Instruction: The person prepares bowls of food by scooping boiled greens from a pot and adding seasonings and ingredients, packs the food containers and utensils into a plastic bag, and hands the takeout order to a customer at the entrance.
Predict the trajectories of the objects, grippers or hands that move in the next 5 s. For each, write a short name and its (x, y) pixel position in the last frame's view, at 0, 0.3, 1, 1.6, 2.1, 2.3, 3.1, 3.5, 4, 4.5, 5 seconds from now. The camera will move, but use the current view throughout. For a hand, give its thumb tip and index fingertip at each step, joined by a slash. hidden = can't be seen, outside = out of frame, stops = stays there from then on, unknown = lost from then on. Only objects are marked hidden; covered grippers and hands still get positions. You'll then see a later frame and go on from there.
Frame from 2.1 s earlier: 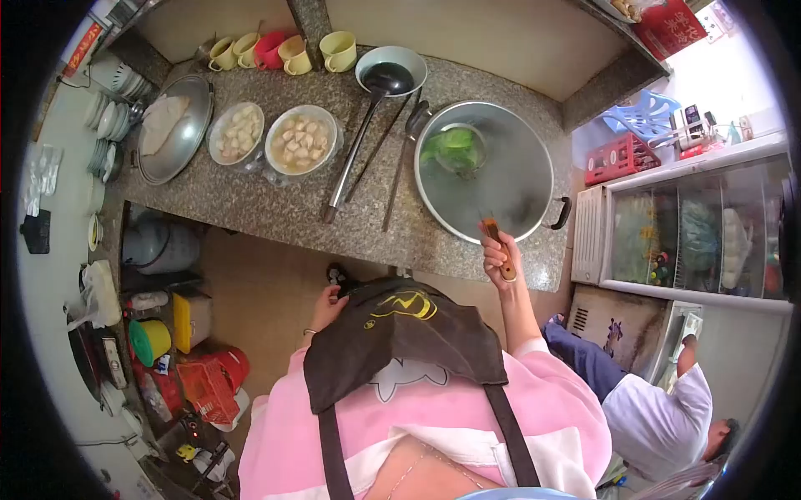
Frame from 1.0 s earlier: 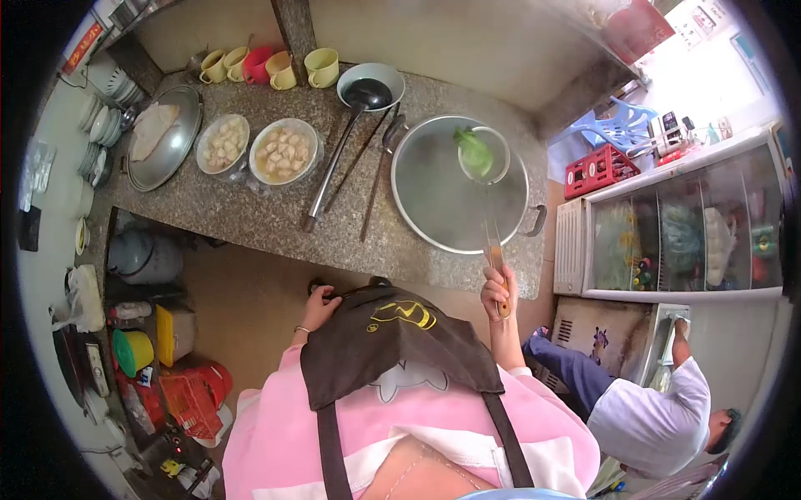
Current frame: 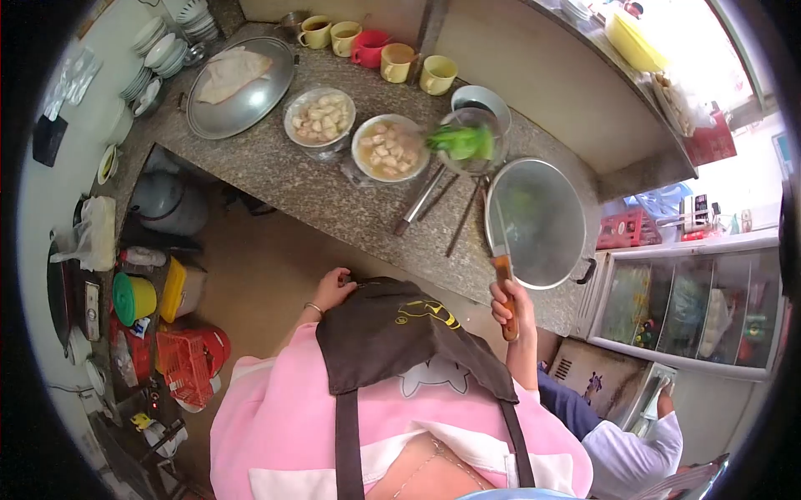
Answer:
wire skimmer with wooden handle: (488, 194) (429, 161) (498, 155) (471, 146) (462, 142) (394, 107) stops
squeeze bottle of brown sauce: hidden hidden hidden outside outside outside outside (367, 150) (372, 148) (355, 137) (347, 132)
bunch of boiled greens: (462, 141) (393, 144) stops
left hand: (355, 286)/(348, 273) (319, 283)/(314, 272) (318, 268)/(315, 258) (319, 245)/(316, 237) (222, 101)/(223, 101) (231, 86)/(232, 85) (192, 160)/(193, 159) (215, 150)/(217, 147) (208, 163)/(209, 161) stops
right hand: (513, 280)/(498, 264) (436, 257)/(446, 229) (476, 212)/(497, 197) (448, 211)/(465, 196) (430, 210)/(451, 205) (393, 46)/(427, 32) outside (332, 136)/(337, 104) (339, 139)/(344, 111) (319, 126)/(324, 98) (305, 130)/(312, 99)

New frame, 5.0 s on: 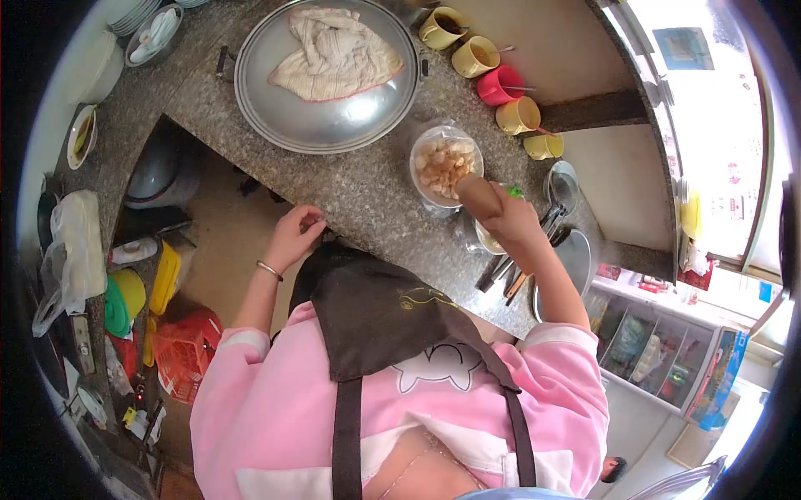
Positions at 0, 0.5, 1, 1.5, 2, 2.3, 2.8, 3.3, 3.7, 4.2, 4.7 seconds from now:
squeeze bottle of brown sauce: (493, 210) (493, 197) (510, 202) (493, 223) (497, 230) (508, 200) (506, 212) (690, 169) (707, 93) stops
clear plastic bag of wontons: (446, 165) (446, 165) (446, 165) (446, 165) (446, 165) (446, 165) (446, 165) (446, 165) (446, 165) (475, 175) (453, 163)
left hand: (322, 225)/(318, 216) (323, 225)/(319, 216) (328, 227)/(325, 218) (332, 228)/(329, 218) (336, 228)/(332, 219) (340, 228)/(336, 220) (349, 225)/(345, 217) (399, 160)/(388, 148) (420, 136)/(420, 142) (463, 138)/(459, 134) (430, 133)/(430, 127)
right hand: (486, 227)/(492, 182) (485, 214)/(491, 173) (506, 213)/(516, 176) (488, 238)/(490, 201) (495, 247)/(495, 209) (505, 211)/(512, 180) (501, 224)/(513, 181) (700, 170)/(723, 181) (716, 89)/(734, 115) (500, 300)/(499, 295) (475, 329)/(471, 326)

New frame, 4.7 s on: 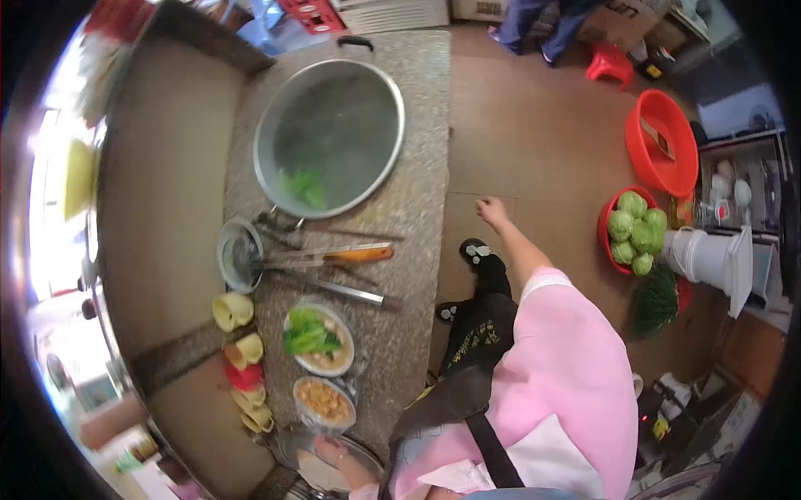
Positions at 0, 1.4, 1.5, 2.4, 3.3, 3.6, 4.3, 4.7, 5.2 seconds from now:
clear plastic bag of wontons: (324, 403) (310, 423) (312, 423) (320, 414) (309, 423) (312, 430) (312, 430) (313, 432) (317, 416)
left hand: (322, 433)/(318, 431) (313, 453)/(306, 449) (329, 460)/(322, 457) (313, 448)/(315, 443) (303, 455)/(305, 448) (311, 453)/(316, 447) (312, 454)/(316, 448) (315, 453)/(319, 446) (305, 467)/(306, 458)
right hand: (476, 202)/(477, 201) (396, 399)/(398, 395) (359, 400)/(359, 392) (309, 410)/(310, 402) (288, 423)/(295, 423) (285, 437)/(290, 436) (285, 439)/(283, 434) (284, 446)/(283, 440) (304, 399)/(302, 393)

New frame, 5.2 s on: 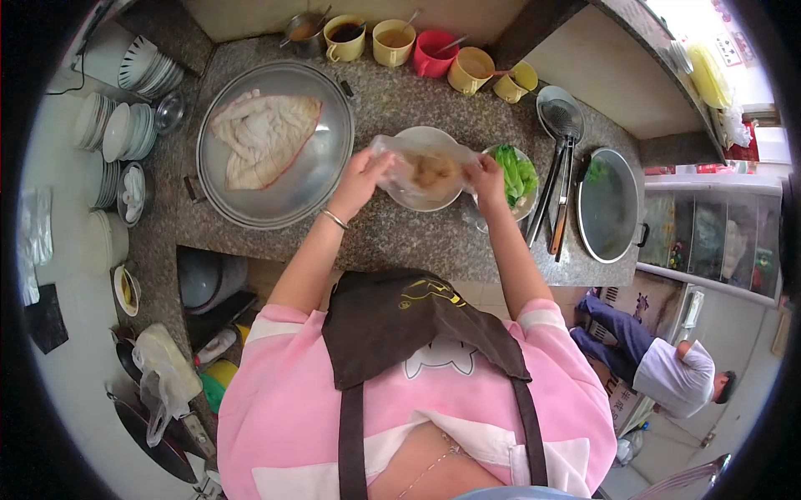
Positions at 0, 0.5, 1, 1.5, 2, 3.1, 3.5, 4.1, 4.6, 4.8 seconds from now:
squeeze bottle of brown sauce: hidden hidden hidden hidden outside outside outside outside outside (613, 4)
clear plastic bag of wontons: (428, 169) (437, 166) (403, 163) (419, 172) (420, 157) (420, 187) (416, 190) stops
left hand: (391, 158)/(400, 159) (411, 152)/(423, 156) (374, 150)/(379, 152) (362, 154)/(360, 163) (372, 91)/(369, 90) (378, 214)/(376, 197) (382, 222)/(375, 218) (388, 236)/(385, 236) (420, 243)/(412, 242) (421, 257)/(415, 256)
right hand: (465, 165)/(466, 161) (465, 161)/(466, 156) (453, 140)/(450, 134) (481, 164)/(478, 166) (470, 116)/(472, 115) (458, 233)/(461, 230) (520, 249)/(525, 244) (660, 134)/(675, 123) unknown

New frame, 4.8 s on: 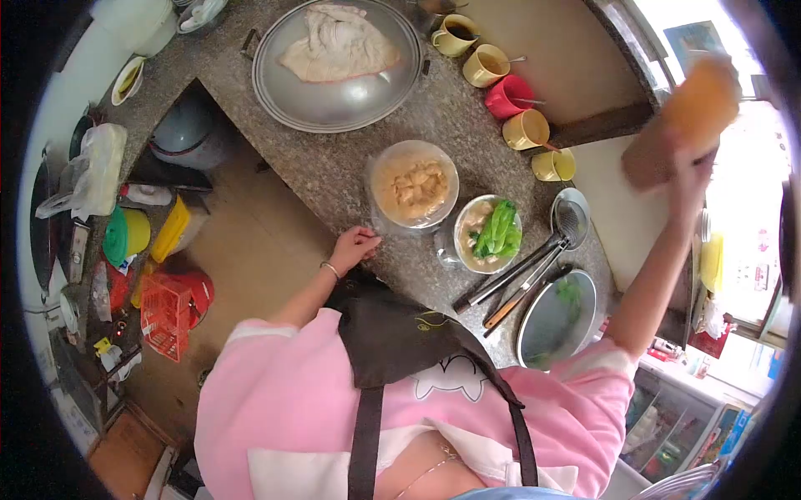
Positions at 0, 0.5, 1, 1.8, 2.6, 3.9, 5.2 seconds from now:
wire skimmer with wooden handle: (547, 262) (547, 262) (547, 262) (547, 262) (552, 261) (559, 382) (574, 357)
squeeze bottle of brown sauce: (682, 122) (470, 218) (468, 218) (698, 163) (700, 103) stops
left hand: (377, 240)/(372, 236) (359, 236)/(356, 234) (352, 237)/(351, 236) (341, 209)/(342, 209) (347, 217)/(345, 220) (432, 327)/(428, 325) (431, 320)/(426, 316)
right hand: (665, 124)/(699, 111) (472, 241)/(466, 196) (467, 241)/(464, 194) (697, 154)/(727, 166) (517, 306)/(529, 304) (552, 400)/(543, 398) (560, 380)/(556, 368)

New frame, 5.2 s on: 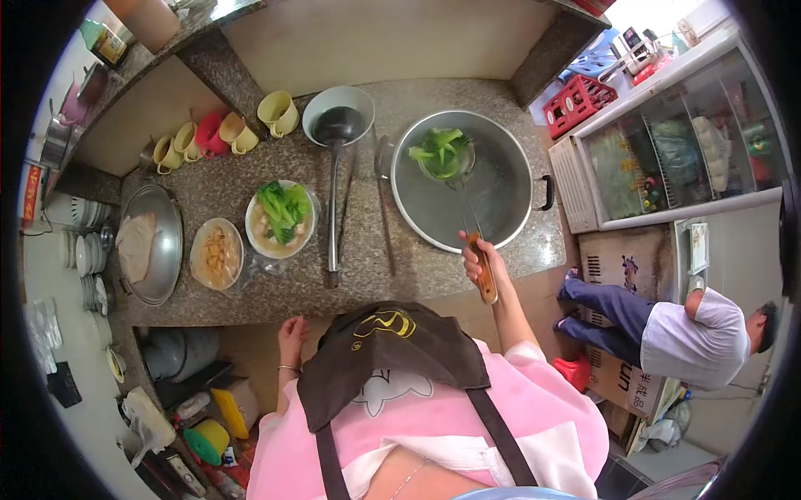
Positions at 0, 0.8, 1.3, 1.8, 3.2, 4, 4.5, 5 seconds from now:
wire skimmer with wooden handle: (463, 203) (481, 218) (475, 211) (474, 236) (237, 259) (358, 161) (453, 188) (478, 193)
bunch of boiled greens: (441, 150) (466, 173) (467, 167) (466, 187) (216, 249) stops
large round metal lid: (150, 245) (150, 245) (150, 245) (150, 245) (150, 245) (153, 243) (136, 260) (141, 300)
off-white cloth: (135, 246) (135, 246) (135, 246) (135, 246) (135, 246) (135, 238) (119, 253) (118, 296)
left hand: (301, 319)/(302, 318) (321, 328)/(322, 326) (308, 335)/(310, 332) (257, 350)/(259, 348) (209, 347)/(212, 345) (133, 244)/(122, 236) (110, 260)/(102, 257) (109, 307)/(97, 303)
right hand: (480, 239)/(461, 234) (508, 272)/(489, 263) (498, 274)/(476, 264) (473, 288)/(454, 277) (234, 348)/(238, 319) (333, 219)/(349, 196) (433, 245)/(450, 228) (488, 214)/(488, 203)

